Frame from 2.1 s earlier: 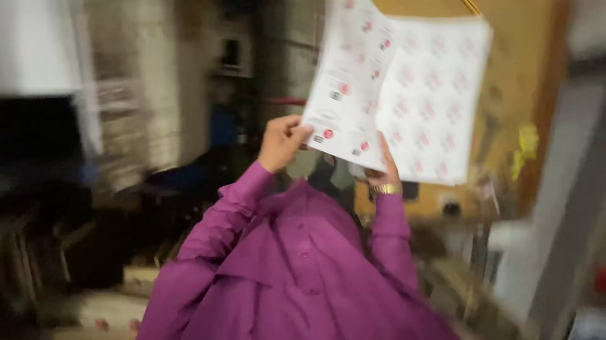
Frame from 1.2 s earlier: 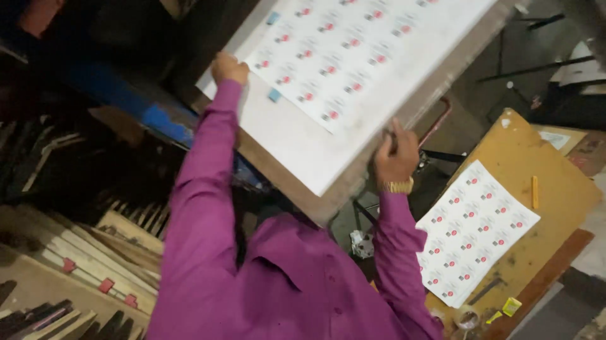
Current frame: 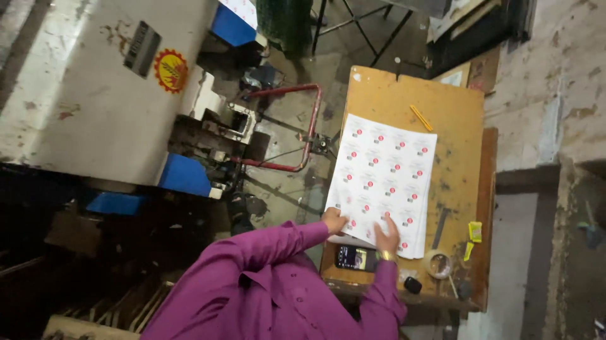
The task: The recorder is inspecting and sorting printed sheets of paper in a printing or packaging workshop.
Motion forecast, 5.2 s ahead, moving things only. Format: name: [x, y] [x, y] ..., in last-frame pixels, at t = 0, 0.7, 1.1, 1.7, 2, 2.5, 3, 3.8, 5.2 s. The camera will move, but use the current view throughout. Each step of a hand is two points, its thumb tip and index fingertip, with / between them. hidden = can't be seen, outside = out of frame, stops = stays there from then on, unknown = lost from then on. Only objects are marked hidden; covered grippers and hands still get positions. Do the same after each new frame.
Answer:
printed label sheet: [383, 184] [238, 51] [198, 61] hidden hidden hidden [71, 67] hidden hidden
printed label sheet: hidden [366, 156] [366, 156] [386, 168] [384, 180] [384, 178] [319, 126] [137, 45] hidden
printed label sheet: hidden hidden hidden hidden hidden hidden [412, 173] [412, 173] [399, 164]
left hand: [349, 219]/[347, 221] [184, 111]/[188, 120] [150, 111]/[144, 112] [238, 155]/[243, 153] [313, 213]/[315, 210] [333, 224]/[329, 219] [258, 137]/[267, 144] [83, 97]/[83, 100] [334, 174]/[336, 166]
right hand: [374, 223]/[385, 215] [290, 116]/[286, 101] [235, 108]/[238, 89] [328, 199]/[352, 183] [324, 209]/[342, 188] [337, 210]/[353, 192] [347, 171]/[351, 156] [239, 110]/[233, 92] [376, 218]/[371, 217]

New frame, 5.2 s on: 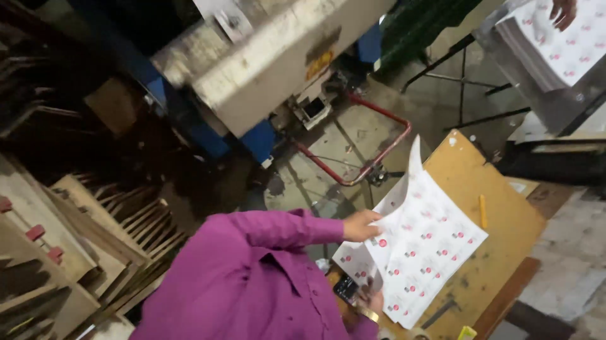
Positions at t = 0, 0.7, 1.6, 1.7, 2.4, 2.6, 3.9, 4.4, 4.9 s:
printed label sheet: [421, 241] [357, 77] hidden hidden hidden hidden hidden hidden hidden
printed label sheet: hidden [398, 198] [405, 240] [404, 243] [413, 235] [394, 179] hidden hidden hidden
printed label sheet: hidden hidden hidden hidden [426, 263] [426, 263] [397, 237] [395, 234] [397, 224]
left hand: [379, 229]/[383, 223] [275, 62]/[268, 60] [326, 218]/[329, 216] [325, 239]/[327, 235] [385, 232]/[391, 227] [347, 169]/[349, 175] [312, 148]/[315, 148] [334, 238]/[336, 233] [392, 222]/[401, 212]
right hand: [380, 278]/[375, 274] [341, 123]/[353, 114] [338, 234]/[364, 226] [341, 234]/[364, 226] [378, 284]/[386, 278] [374, 227]/[376, 215] [345, 231]/[374, 230] [348, 226]/[364, 222] [385, 275]/[394, 270]

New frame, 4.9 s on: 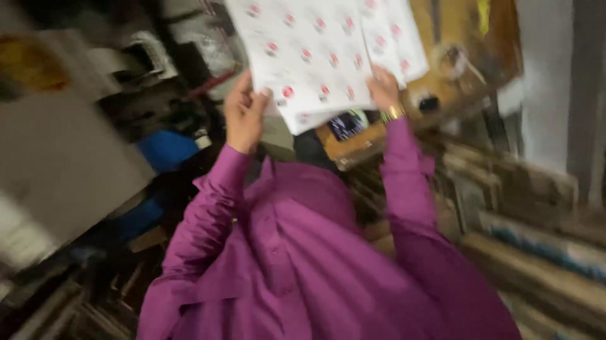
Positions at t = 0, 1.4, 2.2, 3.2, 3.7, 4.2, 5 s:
printed label sheet: [386, 38] [299, 21] [327, 44] [3, 67] outside hidden hidden
printed label sheet: hidden hidden hidden [313, 5] [313, 5] [320, 47] [320, 41]
left hand: [266, 90]/[261, 67] [87, 186]/[93, 178] [301, 93]/[300, 78] [56, 133]/[59, 136] outside [263, 144]/[265, 137] [290, 71]/[293, 53]
right hand: [364, 80]/[367, 62] [275, 117]/[293, 79] [378, 92]/[381, 94] [123, 82]/[110, 56] [227, 90]/[212, 62] [279, 110]/[288, 71] [376, 69]/[391, 52]

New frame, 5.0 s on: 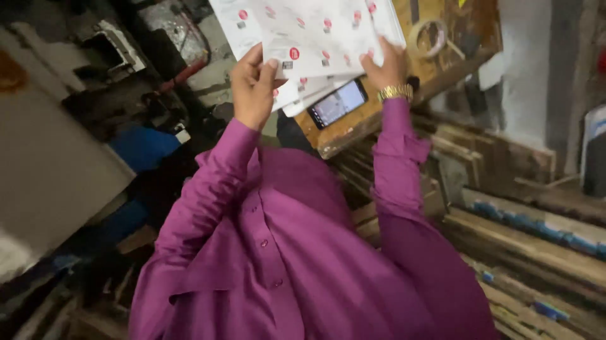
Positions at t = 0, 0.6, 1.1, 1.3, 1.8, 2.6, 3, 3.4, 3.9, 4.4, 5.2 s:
printed label sheet: [303, 28] outside outside hidden hidden hidden hidden hidden hidden hidden hidden
printed label sheet: hidden outside outside [275, 2] [303, 36] [166, 35] outside outside hidden hidden hidden
printed label sheet: hidden hidden hidden hidden hidden outside outside outside outside [303, 19] [91, 53]
left hand: [273, 63]/[275, 43] [28, 134]/[32, 139] outside outside [250, 98]/[259, 102] [156, 118]/[164, 111] [28, 139]/[41, 143] [21, 165]/[23, 169] [81, 195]/[88, 185] [265, 114]/[265, 109] [94, 140]/[106, 135]
right hand: [362, 55]/[378, 36] [96, 65]/[73, 40] [139, 80]/[110, 53] [241, 94]/[252, 43] [267, 101]/[269, 73] [279, 74]/[270, 51] [103, 63]/[78, 44] [54, 111]/[18, 91] [287, 81]/[309, 52] [270, 102]/[280, 56] [235, 55]/[226, 39]

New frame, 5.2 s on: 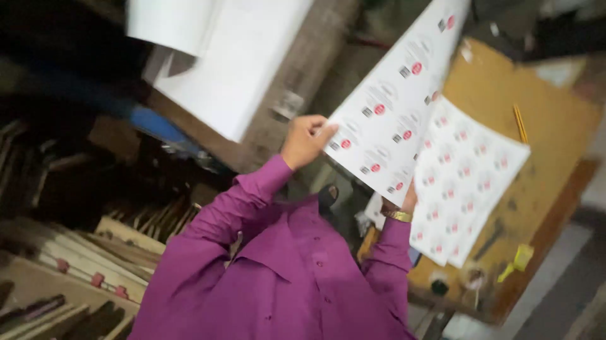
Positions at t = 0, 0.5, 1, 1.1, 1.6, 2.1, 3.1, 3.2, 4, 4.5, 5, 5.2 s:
printed label sheet: [398, 113] [280, 10] [188, 0] hidden hidden hidden hidden hidden hidden hidden hidden hidden
printed label sheet: [459, 179] [459, 179] [459, 179] [459, 179] [428, 190] [429, 186] [291, 13] [265, 14] hidden hidden outside hidden
printed label sheet: hidden hidden hidden hidden hidden hidden [413, 143] [413, 143] [443, 190] [462, 195] [397, 50] outside
left hand: [334, 130]/[335, 132] [225, 44]/[218, 43] [175, 66]/[180, 63] [223, 105]/[232, 109] [362, 208]/[362, 204] [411, 192]/[416, 188] [214, 46]/[207, 45] [186, 43]/[181, 42] [354, 209]/[356, 207] [402, 203]/[405, 202] [305, 102]/[308, 106] [254, 62]/[255, 66]
right hand: [408, 170]/[406, 157] [323, 82]/[334, 66] [372, 168]/[391, 154] [373, 186]/[400, 177] [377, 193]/[398, 180] [434, 241]/[446, 239] [306, 76]/[316, 55] [305, 76]/[307, 51] [369, 195]/[394, 177] [425, 245]/[440, 237] [414, 148]/[416, 131] [371, 94]/[373, 74]

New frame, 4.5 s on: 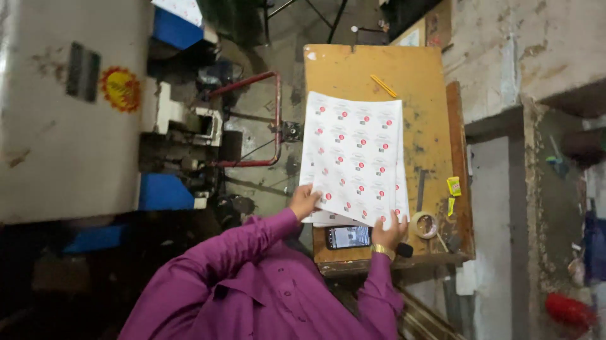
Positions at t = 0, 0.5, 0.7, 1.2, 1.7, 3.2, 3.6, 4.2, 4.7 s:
printed label sheet: [355, 161] [213, 74] [141, 52] [96, 86] hidden hidden outside hidden hidden
printed label sheet: hidden [349, 153] [349, 153] [349, 153] [349, 153] [169, 59] [149, 94] hidden hidden
printed label sheet: hidden hidden hidden hidden hidden [261, 161] [261, 161] [347, 153] [356, 167]
left hand: [319, 193]/[323, 191] [163, 146]/[171, 149] [124, 136]/[128, 139] [66, 152]/[56, 153] [225, 193]/[227, 191] [128, 139]/[125, 144] [89, 156]/[79, 157] [240, 196]/[243, 193] [312, 199]/[311, 200]
right hand: [363, 219]/[374, 206] [293, 142]/[291, 129] [231, 116]/[224, 101] [175, 131]/[163, 112] [298, 201]/[315, 176] [218, 125]/[210, 110] [182, 140]/[176, 124] [296, 202]/[315, 178] [319, 191]/[329, 178]

